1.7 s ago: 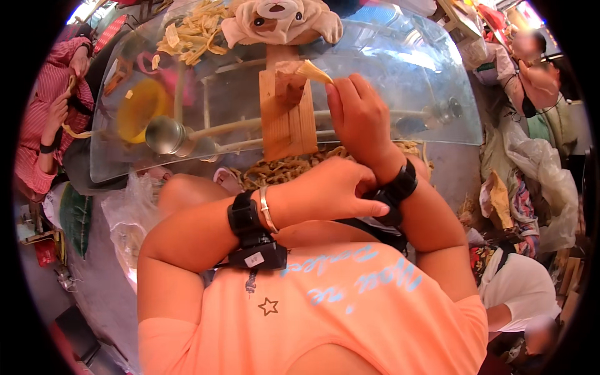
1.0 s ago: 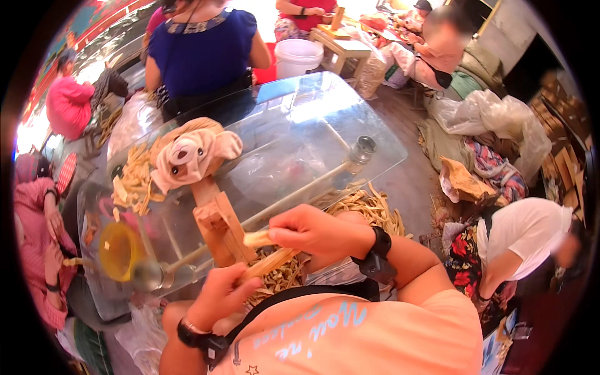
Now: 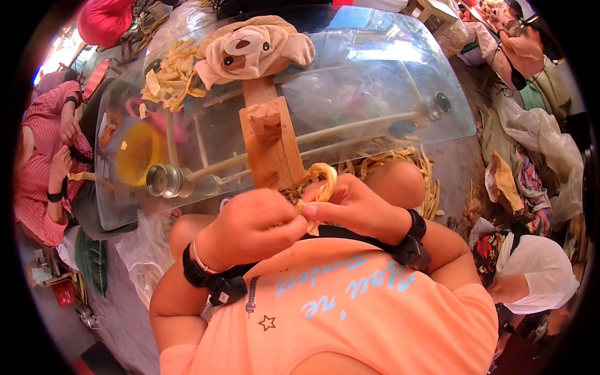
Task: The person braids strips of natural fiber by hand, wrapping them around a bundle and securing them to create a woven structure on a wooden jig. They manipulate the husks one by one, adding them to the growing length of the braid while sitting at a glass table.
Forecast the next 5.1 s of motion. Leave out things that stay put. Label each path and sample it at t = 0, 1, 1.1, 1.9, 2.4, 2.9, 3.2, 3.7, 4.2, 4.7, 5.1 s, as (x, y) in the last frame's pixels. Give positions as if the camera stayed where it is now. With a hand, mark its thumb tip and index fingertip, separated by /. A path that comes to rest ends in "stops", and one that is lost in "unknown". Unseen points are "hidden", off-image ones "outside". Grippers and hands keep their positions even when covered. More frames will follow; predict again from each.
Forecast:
long pale yellow fiber strip: (322, 183) (327, 193) (324, 191) (312, 188) (281, 198) (280, 175) (264, 162) (291, 157) (308, 204) (302, 161) (312, 173)
left hand: (292, 224)/(304, 216) (314, 205)/(310, 208) (308, 201)/(303, 212) (290, 213)/(290, 197) (265, 201)/(257, 187) (265, 187)/(257, 183) (255, 164)/(249, 166) (278, 165)/(270, 155) (303, 192)/(295, 180) (319, 201)/(308, 200) (308, 201)/(304, 180)
right hand: (306, 206)/(306, 220) (313, 197)/(329, 201) (311, 191)/(320, 196) (305, 187)/(311, 205) (304, 191)/(331, 217) (297, 167)/(298, 163) (293, 148)/(297, 144) (284, 177)/(272, 161) (314, 229)/(329, 215) (310, 170)/(302, 182) (319, 190)/(309, 180)

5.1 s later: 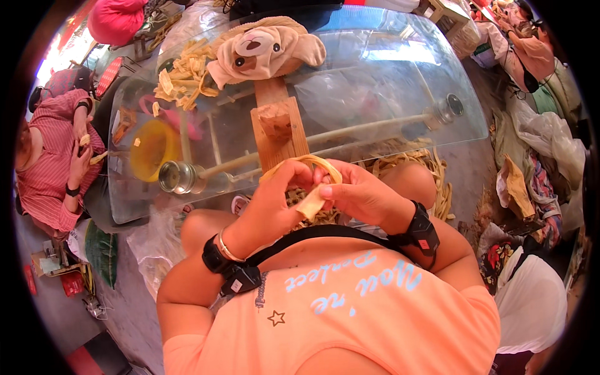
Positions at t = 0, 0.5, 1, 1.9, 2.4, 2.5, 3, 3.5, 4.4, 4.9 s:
long pale yellow fiber strip: (321, 173) (323, 173) (329, 180) (254, 247) (246, 247) (249, 250) (256, 263) (261, 273) (246, 261) (236, 253)
left hand: (316, 201)/(313, 180) (314, 185)/(311, 173) (307, 185)/(302, 192) (165, 80)/(176, 104) (156, 94)/(165, 116) (150, 99)/(160, 120) (175, 110)/(198, 149) (271, 189)/(259, 176) (176, 127)/(164, 114) (181, 121)/(179, 110)
right hand: (326, 190)/(318, 181) (322, 180)/(322, 178) (338, 176)/(322, 174) (207, 227)/(199, 229) (212, 229)/(201, 231) (216, 230)/(205, 235) (230, 266)/(222, 266) (236, 278)/(237, 285) (195, 267)/(186, 246) (183, 258)/(190, 243)

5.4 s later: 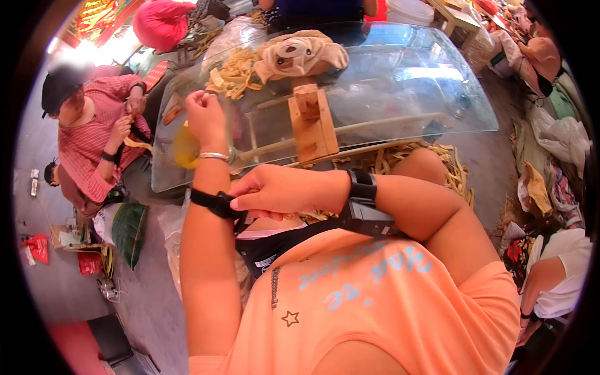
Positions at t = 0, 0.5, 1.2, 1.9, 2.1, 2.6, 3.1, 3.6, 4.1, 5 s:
long pale yellow fiber strip: (295, 152) (325, 107) (320, 144) (323, 146) (368, 144) (328, 151) (323, 156) (341, 150) (322, 155) (316, 156)
left hand: (213, 95)/(206, 91) (370, 170)/(384, 143) (418, 173)/(419, 171) (433, 188)/(441, 205) (401, 185)/(416, 198) (327, 175)/(327, 142) (322, 158)/(323, 138) (327, 156)/(329, 141) (311, 152)/(316, 145) (294, 145)/(297, 138)
right hand: (237, 208)/(236, 216) (344, 77)/(334, 79) (366, 128)/(366, 134) (371, 133)/(370, 127) (352, 117)/(344, 129) (341, 147)/(326, 161) (333, 178)/(340, 174) (344, 160)/(342, 149) (330, 157)/(321, 161) (331, 166)/(327, 166)

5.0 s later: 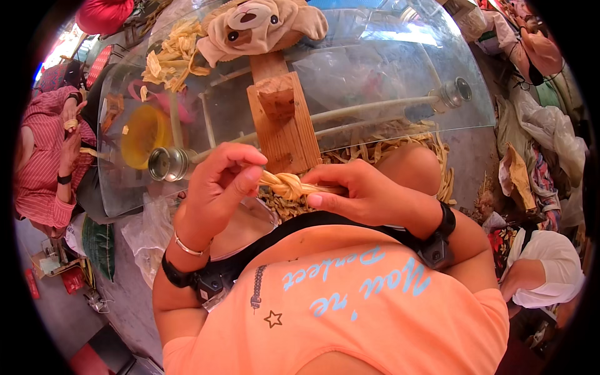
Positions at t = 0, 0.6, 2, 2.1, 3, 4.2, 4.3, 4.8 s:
long pale yellow fiber strip: (289, 185) (290, 198) (263, 152) (292, 168) (280, 141) (333, 219) (334, 220) (331, 167)
left hand: (255, 174)/(259, 160) (274, 192)/(281, 179) (277, 176)/(287, 187) (282, 192)/(275, 197) (265, 149)/(260, 148) (314, 194)/(317, 169) (315, 193)/(317, 170) (316, 205)/(312, 197)
right hand: (310, 201)/(303, 192) (306, 209)/(304, 203) (301, 201)/(296, 191) (322, 201)/(316, 155) (303, 140)/(307, 134) (335, 220)/(342, 241) (332, 221)/(344, 243) (321, 177)/(316, 184)

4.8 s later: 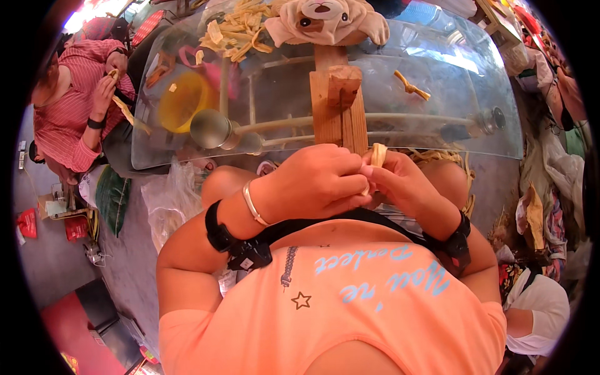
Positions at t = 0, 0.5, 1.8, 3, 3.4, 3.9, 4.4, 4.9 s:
long pale yellow fiber strip: (377, 159) (385, 161) (379, 163) (305, 130) (307, 129) (386, 136) (378, 192) (401, 161)
left hand: (357, 192)/(355, 183) (354, 175)/(355, 163) (357, 187)/(362, 170) (301, 130)/(297, 127) (302, 132)/(306, 130) (355, 169)/(358, 153) (375, 174)/(372, 160) (364, 182)/(383, 162)
right hand: (366, 167)/(359, 173) (362, 182)/(362, 171) (373, 156)/(367, 171) (399, 101)/(402, 92) (384, 176)/(373, 155) (377, 152)/(362, 151) (371, 194)/(386, 225) (386, 184)/(376, 176)

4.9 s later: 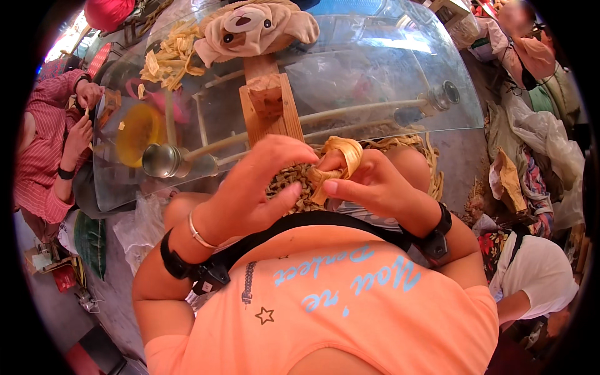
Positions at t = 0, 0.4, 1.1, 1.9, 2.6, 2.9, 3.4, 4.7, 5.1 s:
long pale yellow fiber strip: (337, 161) (343, 166) (320, 174) (311, 185) (278, 136) (244, 141) (205, 175) (218, 153) (216, 148)
left hand: (303, 191)/(316, 167) (304, 179)/(306, 164) (292, 193)/(292, 190) (305, 202)/(299, 174) (268, 146)/(264, 136) (242, 142)/(236, 138) (201, 94)/(194, 95) (189, 114)/(193, 114) (183, 104)/(190, 108)
right hand: (326, 188)/(316, 181) (321, 181)/(319, 168) (325, 176)/(327, 182) (314, 177)/(313, 179) (299, 127)/(302, 125) (309, 141)/(313, 138) (234, 248)/(231, 221) (216, 256)/(217, 231) (216, 257)/(215, 232)

